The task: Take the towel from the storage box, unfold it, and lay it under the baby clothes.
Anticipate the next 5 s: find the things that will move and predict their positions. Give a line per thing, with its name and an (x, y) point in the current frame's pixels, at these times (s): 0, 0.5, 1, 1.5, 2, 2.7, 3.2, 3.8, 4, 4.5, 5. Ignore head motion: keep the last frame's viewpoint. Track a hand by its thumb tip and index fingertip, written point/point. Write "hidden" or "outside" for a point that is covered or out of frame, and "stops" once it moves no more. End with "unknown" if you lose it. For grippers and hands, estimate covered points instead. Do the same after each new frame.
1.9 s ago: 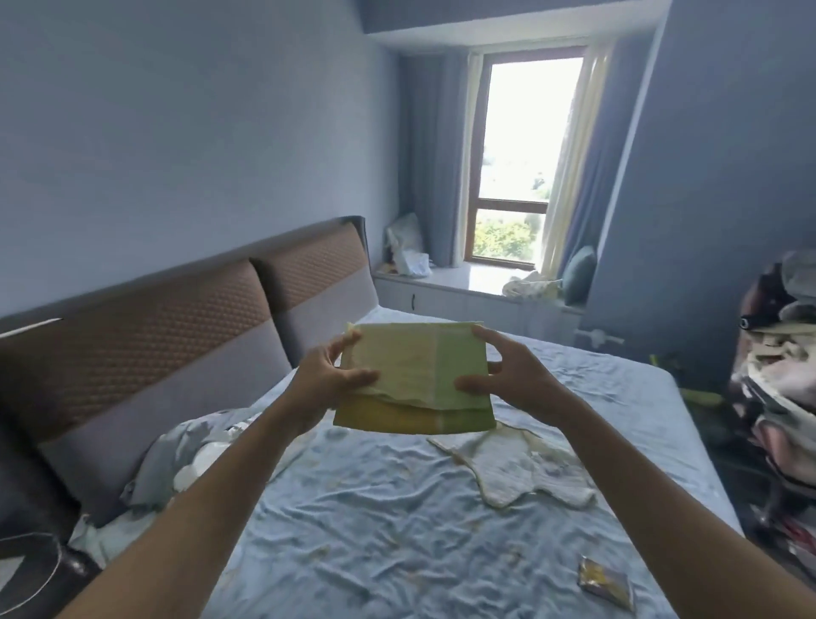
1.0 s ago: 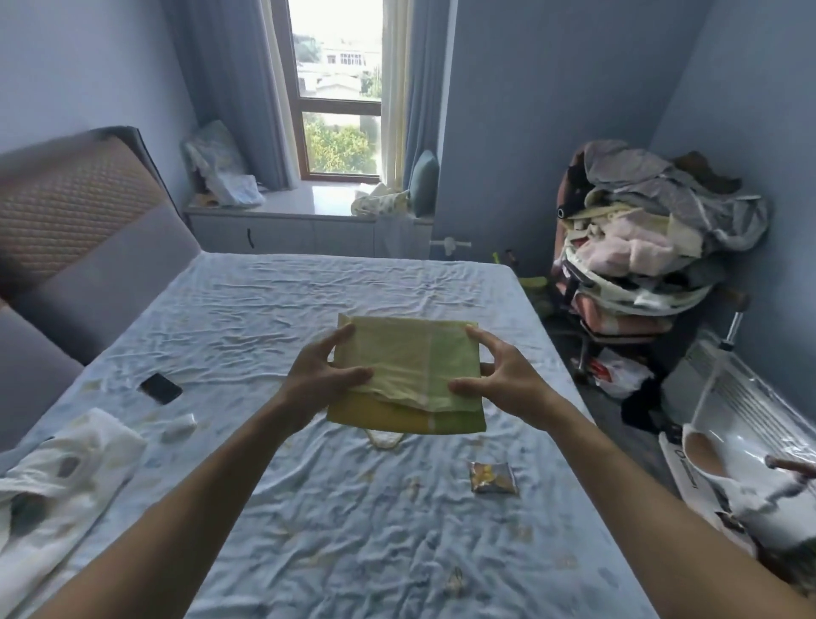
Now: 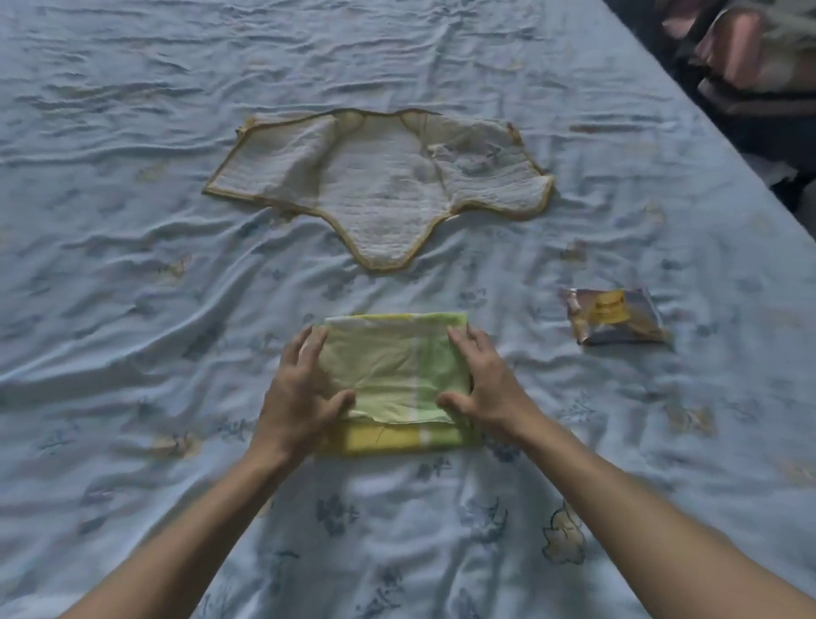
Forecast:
green and yellow towel: (395, 382) (384, 375) (389, 332) (380, 287) (378, 305) (377, 330) (368, 426) (376, 589) (376, 578) hidden hidden
left hand: (353, 398)/(327, 336) (343, 419)/(351, 411) (338, 291)/(341, 292) (334, 224)/(334, 230) (341, 254)/(331, 242) (343, 323)/(337, 316) (336, 380)/(332, 366) outside outside (299, 559)/(301, 428) unknown
right hand: (437, 398)/(452, 329) (445, 422)/(445, 415) (454, 287)/(454, 295) (429, 221)/(425, 217) (418, 250)/(419, 230) (414, 317)/(418, 311) (449, 376)/(450, 358) (461, 594)/(451, 585) (453, 598)/(448, 594) (469, 583)/(485, 395) unknown

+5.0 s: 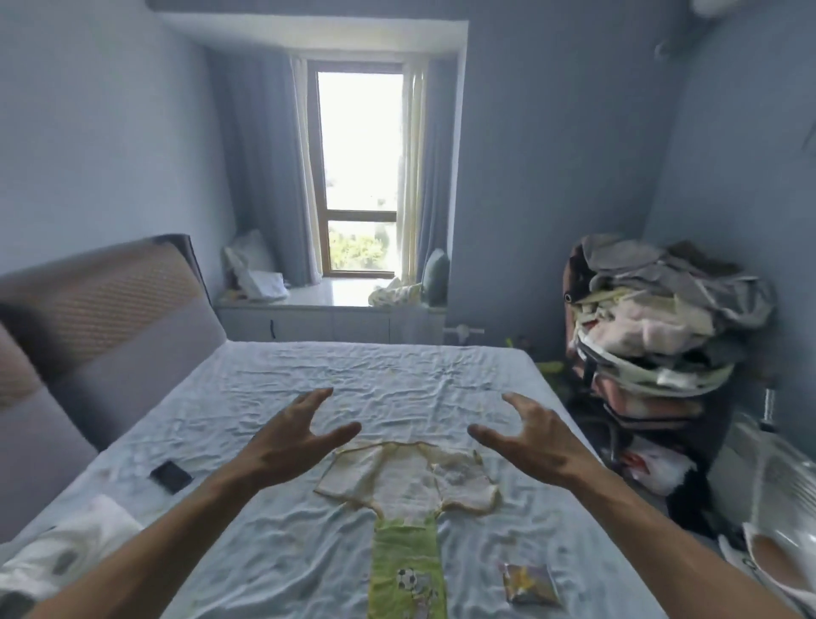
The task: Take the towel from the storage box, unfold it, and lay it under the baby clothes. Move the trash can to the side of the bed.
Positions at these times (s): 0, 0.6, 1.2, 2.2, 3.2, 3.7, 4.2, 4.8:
left hand: (358, 424)/(335, 384) (334, 296)/(293, 271) (377, 274)/(326, 259) outside unknown
right hand: (469, 426)/(500, 389) (505, 312)/(547, 273) (534, 309)/(570, 273) outside unknown

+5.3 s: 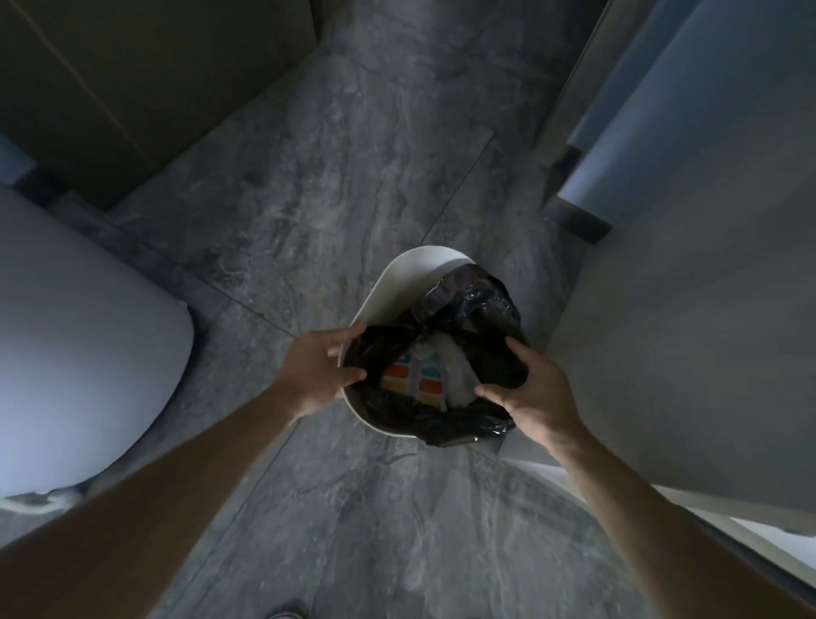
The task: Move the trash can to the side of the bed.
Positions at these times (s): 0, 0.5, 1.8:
white trash can with black liner: (433, 347) (303, 342) outside
left hand: (358, 378)/(363, 326) (185, 471)/(132, 368) outside
right hand: (473, 392)/(505, 342) (392, 400)/(403, 275) outside

